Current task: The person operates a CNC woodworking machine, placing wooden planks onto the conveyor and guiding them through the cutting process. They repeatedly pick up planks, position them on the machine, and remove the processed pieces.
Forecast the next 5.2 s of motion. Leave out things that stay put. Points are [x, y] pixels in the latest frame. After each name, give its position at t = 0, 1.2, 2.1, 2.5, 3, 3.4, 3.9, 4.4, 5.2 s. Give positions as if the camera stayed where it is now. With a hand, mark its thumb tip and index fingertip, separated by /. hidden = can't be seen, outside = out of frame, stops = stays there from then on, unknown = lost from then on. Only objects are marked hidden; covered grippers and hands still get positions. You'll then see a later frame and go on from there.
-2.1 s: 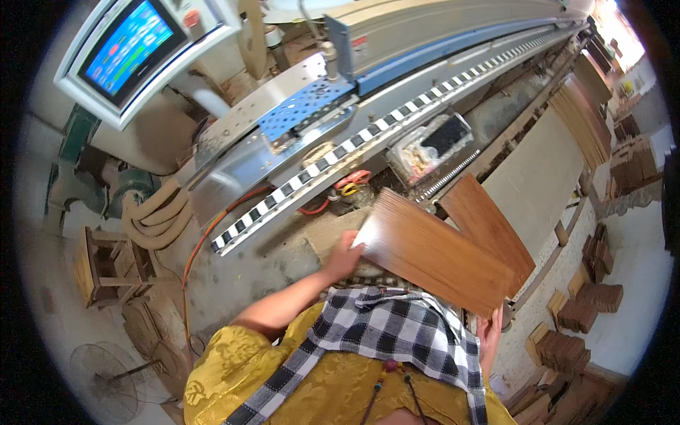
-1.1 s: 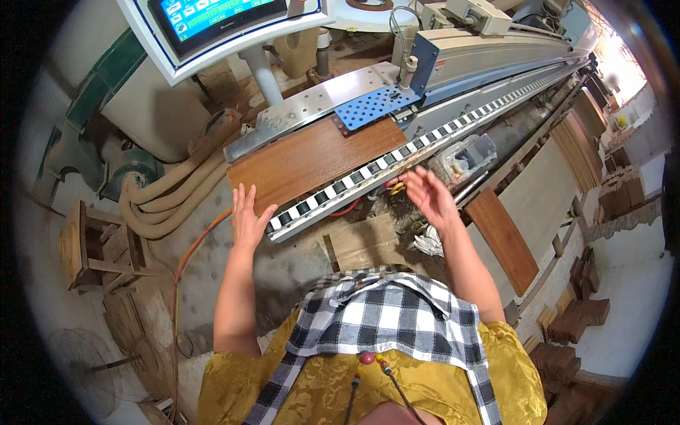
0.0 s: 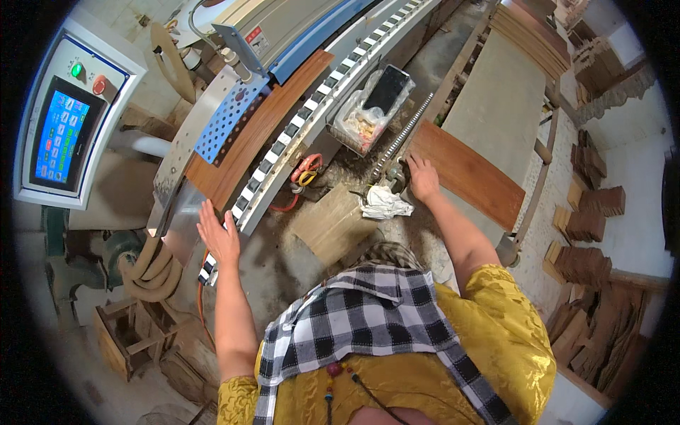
brown wooden plank: [256, 130] [304, 34] [304, 34] [304, 34] hidden hidden hidden hidden hidden
brown wooden plank: [467, 174] [452, 196] [269, 214] [198, 230] [201, 197] [212, 187] [211, 185] [201, 195] [198, 201]
brown wooden plank: hidden [463, 170] [463, 170] [463, 170] [463, 170] [463, 170] [473, 177] [473, 213] [469, 194]
left hand: [228, 213]/[208, 201] [229, 211]/[212, 201] [253, 280]/[227, 260] [214, 272]/[194, 262] [201, 247]/[185, 238] [197, 252]/[182, 243] [197, 257]/[182, 247] [204, 253]/[187, 243] [199, 262]/[184, 254]
right hand: [413, 176]/[409, 160] [463, 211]/[456, 217] [307, 219]/[309, 221] [251, 227]/[248, 223] [411, 213]/[406, 211] [421, 169]/[416, 171] [452, 177]/[439, 182] [469, 209]/[465, 213] [506, 200]/[496, 202]

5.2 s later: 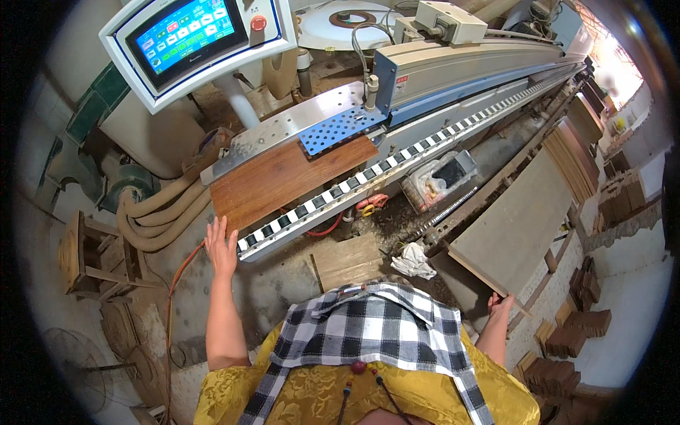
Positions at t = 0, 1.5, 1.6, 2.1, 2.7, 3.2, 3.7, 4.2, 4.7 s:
brown wooden plank: [290, 176] [400, 134] [400, 134] [400, 134] hidden hidden hidden hidden hidden
brown wooden plank: [483, 276] [336, 217] [315, 215] [285, 178] [287, 168] [286, 157] [287, 158] [288, 165] [291, 165]
crumpled white rag: [413, 261] [413, 261] [413, 261] [413, 261] [413, 261] [413, 269] [409, 269] [405, 258] [409, 248]
left hand: [235, 232]/[223, 217] [282, 269]/[266, 240] [266, 266]/[250, 240] [243, 225]/[229, 209] [229, 222]/[219, 205] [221, 221]/[212, 205] [220, 222]/[211, 205] [223, 222]/[214, 206] [228, 221]/[220, 205]
right hand: [510, 291]/[501, 291] [377, 235]/[372, 232] [352, 227]/[347, 226] [365, 241]/[358, 237] [413, 290]/[410, 289] [412, 278]/[407, 277] [414, 273]/[409, 271] [415, 277]/[413, 276] [403, 256]/[419, 264]

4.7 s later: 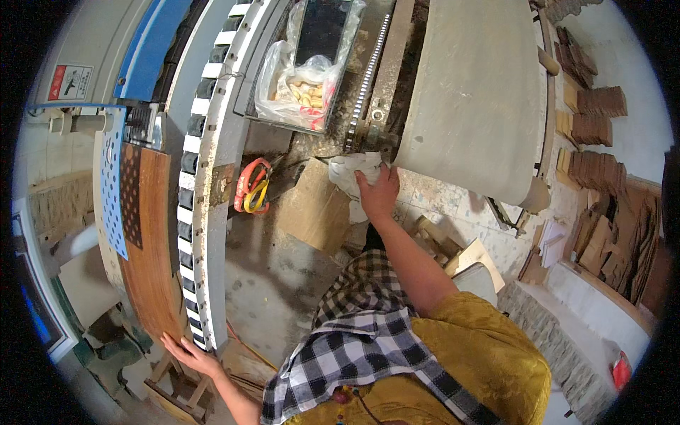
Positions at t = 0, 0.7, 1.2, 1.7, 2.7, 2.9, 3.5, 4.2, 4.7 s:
brown wooden plank: [150, 246] [149, 249] [154, 257] [164, 250] [177, 134] [187, 106] stops
left hand: [180, 340]/[163, 334] [180, 341]/[164, 335] [183, 343]/[166, 339] [194, 347]/[175, 343] [185, 312]/[163, 301] [187, 314]/[165, 303] unknown
right hand: [358, 175]/[386, 165] [398, 179]/[400, 176] [378, 153]/[377, 154] [383, 150]/[382, 151] [379, 157]/[378, 158] [379, 159]/[378, 160] [378, 164]/[377, 165] [378, 168]/[377, 170] [379, 169]/[379, 170]

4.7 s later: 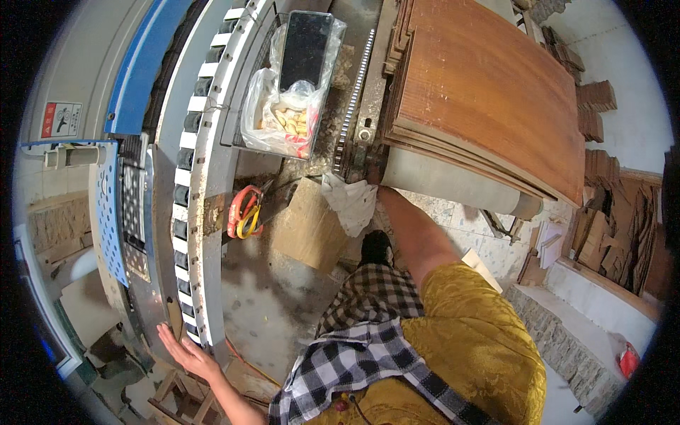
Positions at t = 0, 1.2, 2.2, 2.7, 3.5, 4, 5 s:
brown wooden plank: [491, 130] [481, 142] [250, 290] [158, 388] [135, 423] hidden hidden
brown wooden plank: hidden hidden hidden [502, 183] [502, 183] [513, 174] [478, 146]
left hand: [180, 338]/[162, 325] [188, 317]/[168, 309] [244, 374]/[205, 370] [207, 358]/[187, 357] [184, 310]/[159, 311] [180, 311]/[165, 307] [183, 307]/[168, 301]
right hand: [370, 186]/[370, 187] [477, 219]/[487, 209] [329, 281]/[323, 278] [208, 311]/[205, 304] [399, 194]/[395, 187] [410, 142]/[387, 118] [510, 189]/[495, 190]

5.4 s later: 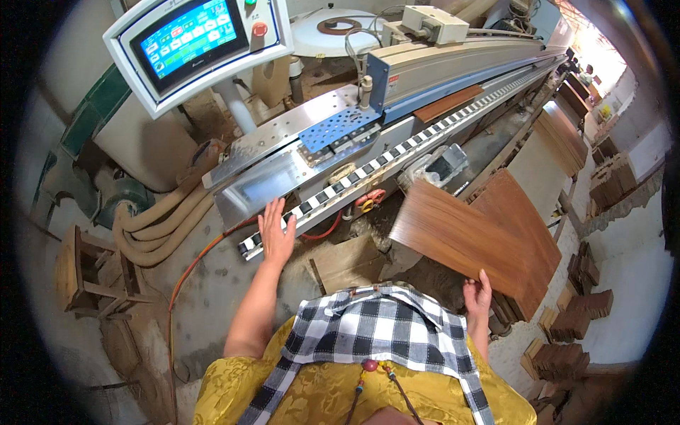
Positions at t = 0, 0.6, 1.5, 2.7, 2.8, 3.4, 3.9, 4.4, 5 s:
brown wooden plank: [464, 238] [300, 210] [278, 183] [282, 180] [283, 179] [307, 167] [424, 123] stops
brown wooden plank: hidden [503, 252] [503, 252] [494, 255] [495, 256] [494, 256] [490, 260] [392, 218] [290, 195]
left hand: [294, 218]/[281, 200] [264, 263]/[246, 241] [248, 227]/[231, 213] [243, 231]/[226, 217] [237, 236]/[221, 223] [262, 220]/[249, 209] [290, 207]/[280, 191] [305, 255]/[288, 227] [260, 243]/[239, 225]
right hand: [481, 271]/[478, 269] [328, 221]/[326, 222] [466, 229]/[465, 209] [487, 264]/[476, 267] [492, 270]/[480, 272] [510, 284]/[498, 283] [503, 284]/[500, 283] [420, 243]/[416, 244] [340, 221]/[332, 214]

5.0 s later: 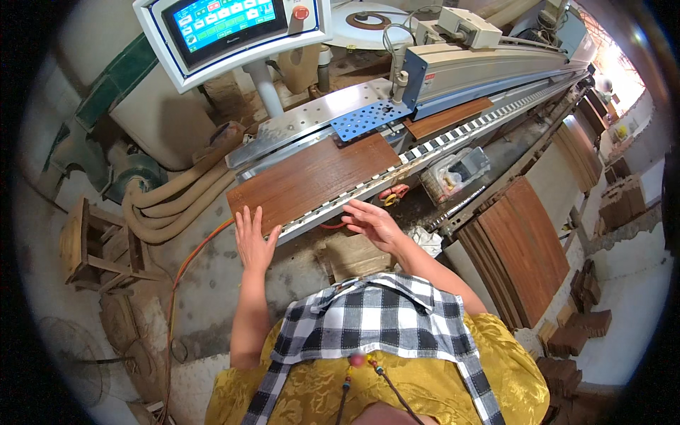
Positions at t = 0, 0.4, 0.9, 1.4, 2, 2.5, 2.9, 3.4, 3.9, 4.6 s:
brown wooden plank: [313, 181] [307, 168] [299, 168] [299, 168] [308, 164] [311, 168] [313, 169] [343, 154] [385, 141] [385, 141]
brown wooden plank: [514, 255] [514, 255] hidden hidden [505, 262] [506, 259] [505, 259] [504, 260] [497, 256] [334, 201]
left hand: [277, 228]/[257, 208] [277, 208]/[257, 190] [285, 201]/[263, 186] [286, 199]/[263, 185] [279, 206]/[260, 189] [260, 216]/[244, 201] [259, 215]/[244, 200] [298, 194]/[282, 180] [309, 205]/[296, 185] [291, 250]/[274, 224]
right hand: [359, 211]/[352, 204] [468, 224]/[470, 206] [484, 219]/[485, 207] [475, 217]/[477, 218] [495, 266]/[483, 265] [501, 273]/[490, 274] [505, 280]/[495, 279] [511, 288]/[502, 286] [501, 285]/[498, 282] [352, 222]/[348, 224]

